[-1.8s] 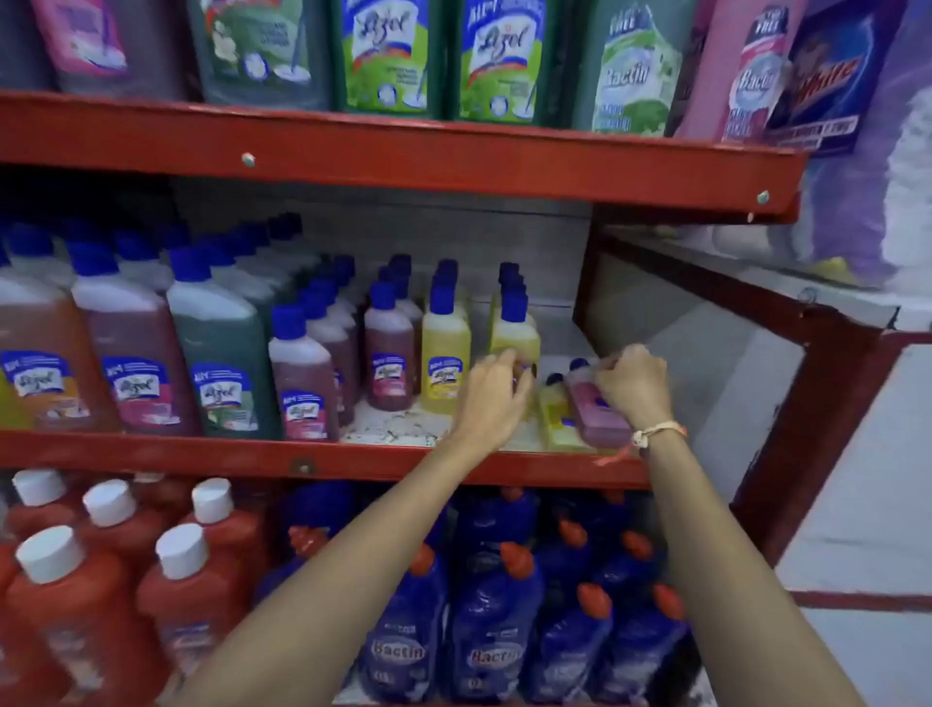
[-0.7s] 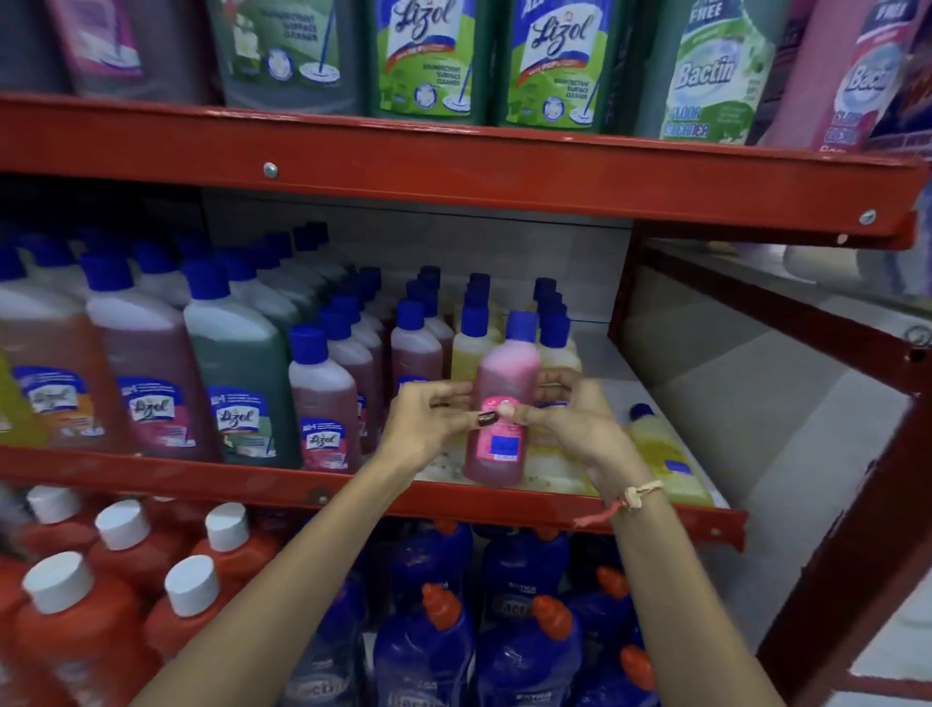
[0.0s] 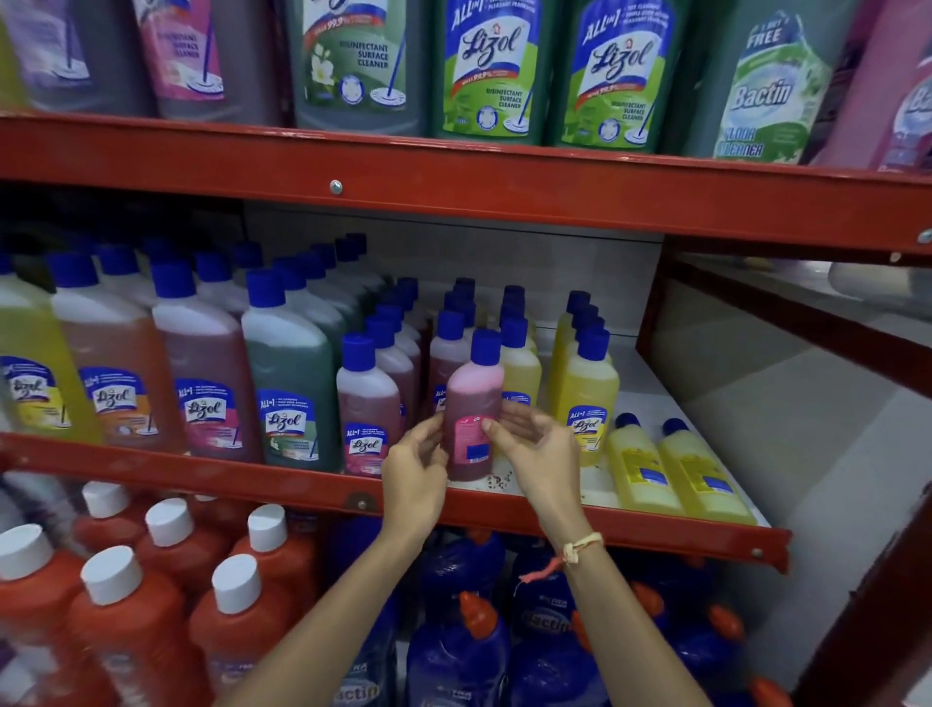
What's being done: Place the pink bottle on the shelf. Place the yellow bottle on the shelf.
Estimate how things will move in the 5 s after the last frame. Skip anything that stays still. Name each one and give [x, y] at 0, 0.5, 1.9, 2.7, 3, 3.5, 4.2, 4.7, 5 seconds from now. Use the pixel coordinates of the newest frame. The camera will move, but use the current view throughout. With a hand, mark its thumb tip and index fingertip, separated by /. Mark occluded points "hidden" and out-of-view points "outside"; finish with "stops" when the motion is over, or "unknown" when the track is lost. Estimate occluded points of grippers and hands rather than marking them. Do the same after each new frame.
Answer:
small pink Lizol bottle with blue cap: [473, 408] [472, 409] [454, 401] stops
small yellow Lizol bottle with blue cap: [639, 466] [639, 466] [645, 458] [543, 422] [539, 422] [530, 418] [515, 410] stops
left hand: [441, 454]/[443, 414] [439, 471]/[437, 432] [651, 486]/[620, 470] [524, 471]/[520, 430] [516, 474]/[514, 439] [483, 469]/[507, 447] [489, 462]/[498, 428] [522, 458]/[532, 452] [664, 470]/[653, 481]
right hand: [482, 424]/[496, 404] [459, 422]/[479, 401] [677, 471]/[660, 461] [550, 452]/[564, 429] [545, 454]/[560, 421] [515, 456]/[549, 420] [523, 454]/[533, 419] [619, 441]/[614, 431] [702, 468]/[734, 491]

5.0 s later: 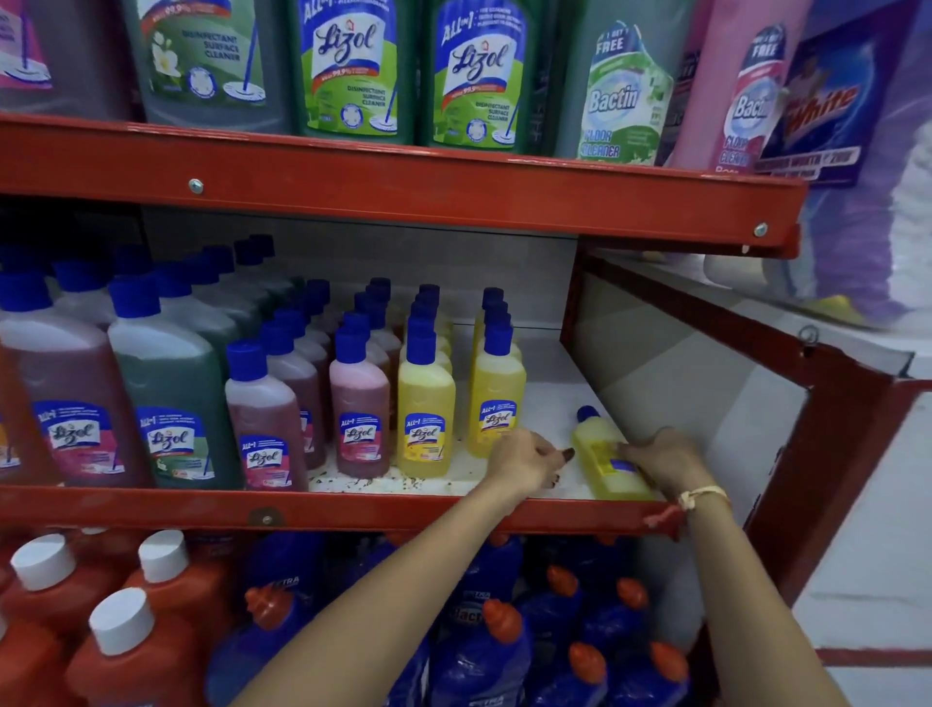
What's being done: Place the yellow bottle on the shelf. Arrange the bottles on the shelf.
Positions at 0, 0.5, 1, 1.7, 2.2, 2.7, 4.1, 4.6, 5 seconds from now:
small pink Lizol bottle with blue cap: [358, 408] [358, 408] [358, 408] [358, 408] [358, 408] [358, 409] [345, 424] stops
small yellow Lizol bottle with blue cap: [424, 408] [424, 408] [424, 408] [424, 408] [424, 408] [424, 408] [424, 406] [423, 422] [420, 428]
small yellow Lizol bottle with blue cap: [609, 456] [576, 422] [520, 424] [502, 417] stops
left hand: [568, 456]/[561, 467] [565, 451]/[548, 426] [476, 461]/[487, 437] [462, 471]/[477, 428] [340, 447]/[350, 426] [302, 425]/[340, 420] [395, 416]/[419, 417] [376, 442]/[421, 448] [378, 450]/[428, 475]
right hand: [608, 451]/[637, 470] [583, 445]/[586, 423] [522, 455]/[539, 429] [503, 448]/[510, 421] [448, 432]/[430, 432] [399, 398]/[382, 427] [461, 416]/[416, 444] [470, 427]/[426, 454] [450, 427]/[447, 462]

